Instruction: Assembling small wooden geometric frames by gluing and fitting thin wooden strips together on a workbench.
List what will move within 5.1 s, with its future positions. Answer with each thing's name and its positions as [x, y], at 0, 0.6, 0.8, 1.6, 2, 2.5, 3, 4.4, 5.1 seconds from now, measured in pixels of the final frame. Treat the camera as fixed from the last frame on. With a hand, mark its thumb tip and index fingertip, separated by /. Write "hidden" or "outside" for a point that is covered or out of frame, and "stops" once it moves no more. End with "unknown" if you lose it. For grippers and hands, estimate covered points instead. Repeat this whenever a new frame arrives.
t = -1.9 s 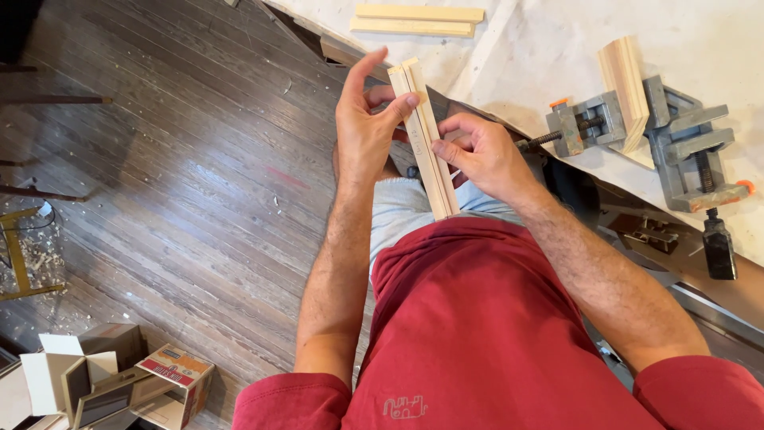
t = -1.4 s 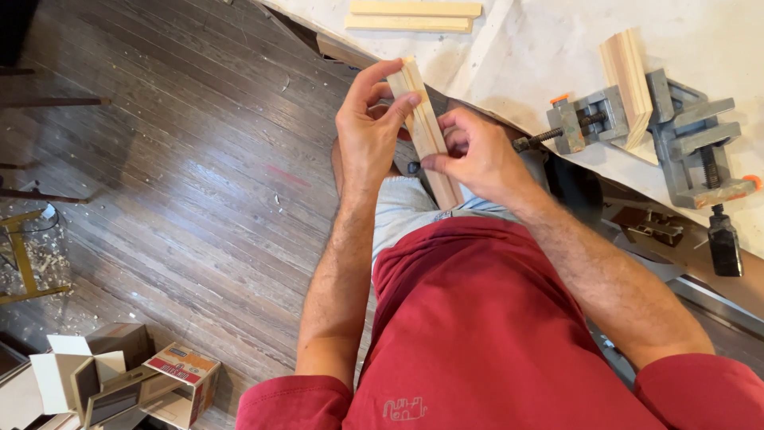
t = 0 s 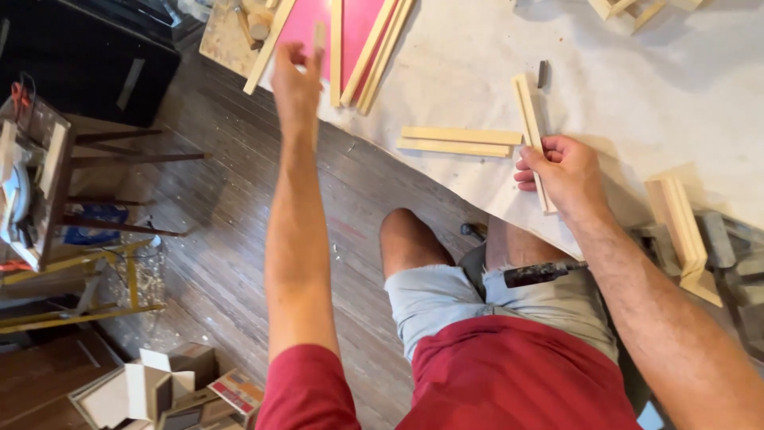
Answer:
grooved pale wooden strip: [318, 78] [302, 44] [302, 44] [302, 44] [302, 44] [302, 44] hidden hidden hidden
grooved pale wooden strip: [534, 143] [535, 138] [533, 142] [491, 313] [506, 259] [483, 320] [482, 325] [489, 306] [471, 309]
grooved pale wooden strip: [337, 48] [321, 42] [359, 84] [469, 261] [506, 281] [475, 293] [480, 302] [485, 284] [467, 289]
left hand: [316, 52]/[307, 47] [333, 36]/[329, 37] [372, 93]/[365, 88] [464, 262]/[448, 234] [489, 318]/[500, 326] [472, 295]/[431, 240] [474, 288]/[446, 238] [481, 259]/[467, 216] [453, 253]/[450, 208]
right hand: [520, 149]/[523, 153] [521, 148]/[535, 143] [524, 147]/[520, 154] [478, 269]/[469, 249] [515, 267]/[493, 256] [480, 315]/[474, 280] [488, 327]/[477, 290] [493, 324]/[491, 281] [477, 331]/[469, 282]

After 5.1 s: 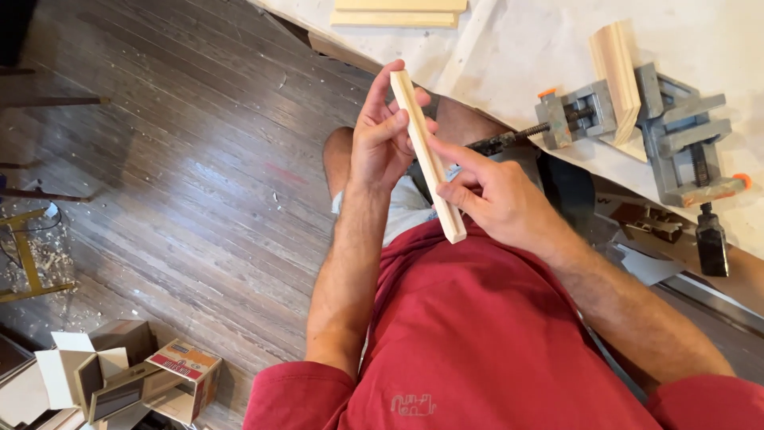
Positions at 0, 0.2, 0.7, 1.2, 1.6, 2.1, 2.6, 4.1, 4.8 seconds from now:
grooved pale wooden strip: [432, 155] [422, 156] [423, 153] [419, 158] [424, 152] [528, 25] outside stops
grooved pale wooden strip: [424, 156] [412, 157] [414, 155] [410, 159] [416, 155] [390, 153] [372, 141] [397, 125] [409, 141]
grooved pale wooden strip: [394, 19] [394, 19] [394, 19] [394, 19] [394, 19] [394, 19] [394, 19] [412, 123] [424, 138]
left hand: [408, 115]/[401, 65] [394, 114]/[388, 62] [398, 112]/[393, 57] [396, 118]/[392, 63] [402, 119]/[392, 63] [360, 123]/[324, 92] [347, 133]/[308, 118] [414, 135]/[411, 117] [424, 148]/[428, 135]
right hand: [439, 188]/[428, 140] [430, 207]/[416, 143] [427, 218]/[422, 148] [424, 225]/[418, 151] [431, 218]/[427, 150] [515, 79]/[529, 27] [410, 157]/[404, 144] [406, 85]/[418, 45] [425, 95]/[426, 70]

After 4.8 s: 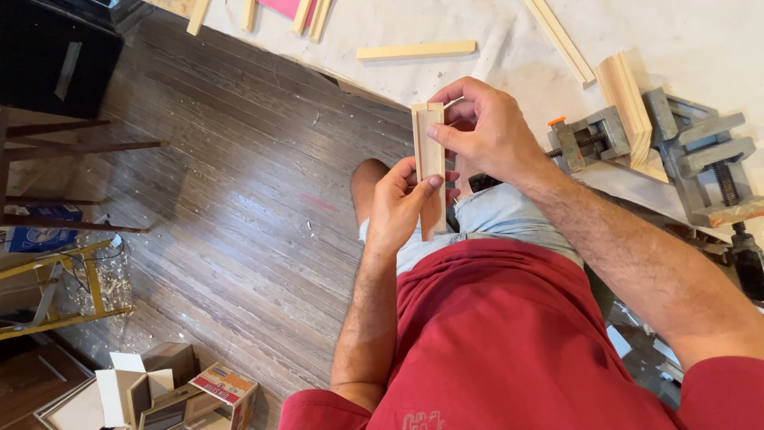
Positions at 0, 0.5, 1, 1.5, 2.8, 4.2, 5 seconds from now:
grooved pale wooden strip: [421, 171] [424, 172] [424, 160] [432, 156] [487, 205] [505, 213] [553, 185]
grooved pale wooden strip: [437, 167] [439, 168] [440, 161] [447, 158] [502, 208] [520, 215] [569, 195]
left hand: [436, 176]/[440, 164] [438, 177]/[443, 164] [442, 177]/[435, 182] [450, 180]/[430, 180] [498, 242]/[501, 191] [524, 252]/[520, 226] [548, 216]/[543, 175]
right hand: [433, 130]/[433, 108] [435, 129]/[436, 108] [438, 136]/[438, 114] [450, 145]/[448, 131] [491, 236]/[475, 187] [492, 234]/[502, 219] outside

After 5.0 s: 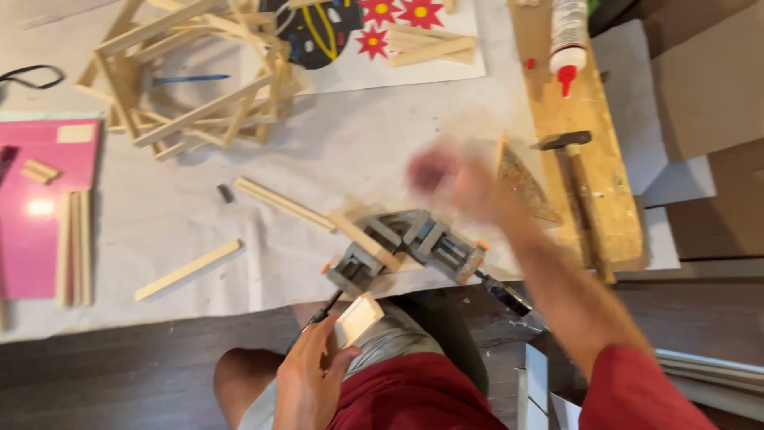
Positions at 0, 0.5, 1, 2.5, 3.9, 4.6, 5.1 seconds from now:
grooved pale wooden strip: [350, 321] [355, 310] [362, 294] [322, 326] [316, 323] [318, 323] [248, 336]
grooved pale wooden strip: [361, 326] [364, 315] [370, 301] [336, 328] [332, 329] [333, 328] [267, 333]
white glue bottle with red nozzle: [568, 26] [564, 18] outside [478, 149] [320, 236] [315, 254] [379, 215]
left hand: [360, 349]/[339, 316] [365, 333]/[343, 303] [368, 318]/[350, 291] [351, 346]/[331, 346] [350, 347]/[319, 354] [351, 345]/[320, 353] [248, 310]/[256, 311]
right hand: [410, 206]/[407, 175] [545, 46]/[569, 53] outside [494, 177]/[478, 162] [354, 224]/[356, 171] [359, 238]/[354, 190] [414, 189]/[405, 167]

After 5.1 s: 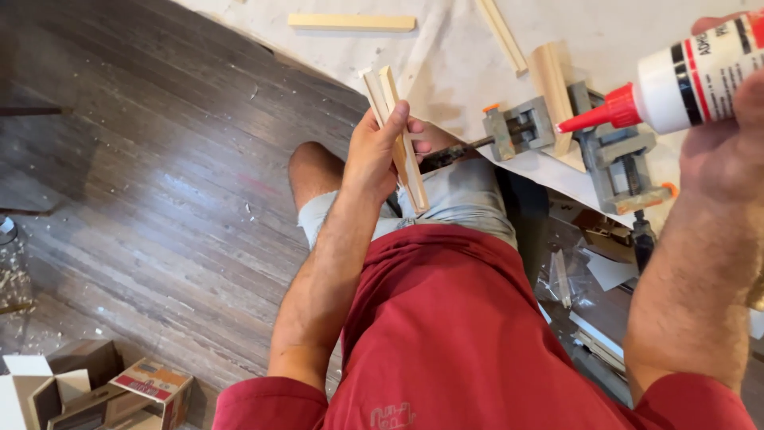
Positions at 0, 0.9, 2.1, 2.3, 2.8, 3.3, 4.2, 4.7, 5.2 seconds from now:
grooved pale wooden strip: [388, 131] [446, 149] [404, 142] [424, 153] [442, 161] [447, 156] [439, 161] [451, 169] [489, 167]
grooved pale wooden strip: [406, 141] [461, 167] [421, 143] [438, 168] [460, 178] [461, 179] [463, 177] [468, 181] [516, 183]
white glue bottle with red nozzle: [716, 72] [718, 68] [709, 77] [710, 74] [721, 50] [719, 61] outside hidden hidden
left hand: [407, 105]/[405, 113] [459, 150]/[462, 153] [421, 134]/[437, 121] [441, 156]/[454, 151] [461, 174]/[474, 172] [466, 175]/[477, 172] [463, 184]/[471, 174] [470, 177]/[479, 172] [515, 187]/[516, 173]
right hand: [747, 73]/[748, 36] [726, 88]/outside [745, 87]/[745, 31] [734, 85]/[734, 29] [669, 82]/[758, 18] [685, 91]/outside outside unknown

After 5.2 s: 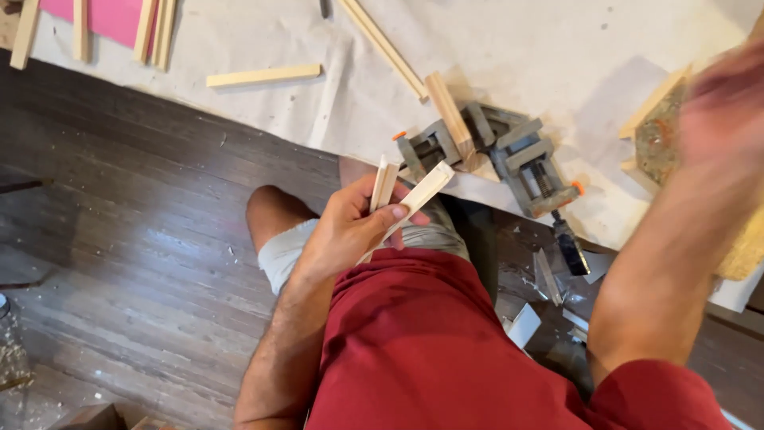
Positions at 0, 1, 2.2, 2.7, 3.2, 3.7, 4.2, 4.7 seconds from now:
grooved pale wooden strip: [382, 195] [344, 227] [354, 231] [362, 236] [367, 235] [371, 236] [371, 229] [446, 187]
grooved pale wooden strip: [409, 205] [372, 248] [376, 257] [382, 264] [387, 263] [390, 264] [393, 256] [466, 213]
left hand: [407, 210]/[409, 197] [363, 250]/[371, 239] [368, 253]/[378, 251] [373, 258]/[372, 264] [379, 259]/[378, 265] [382, 259]/[380, 265] [384, 253]/[382, 260] [456, 217]/[471, 204]
right hand: outside [434, 288]/[396, 210] [459, 245]/[410, 193] [474, 258]/[399, 225] [445, 252]/[379, 215] [450, 248]/[380, 211] [596, 247]/[494, 215] [644, 223]/[651, 212]

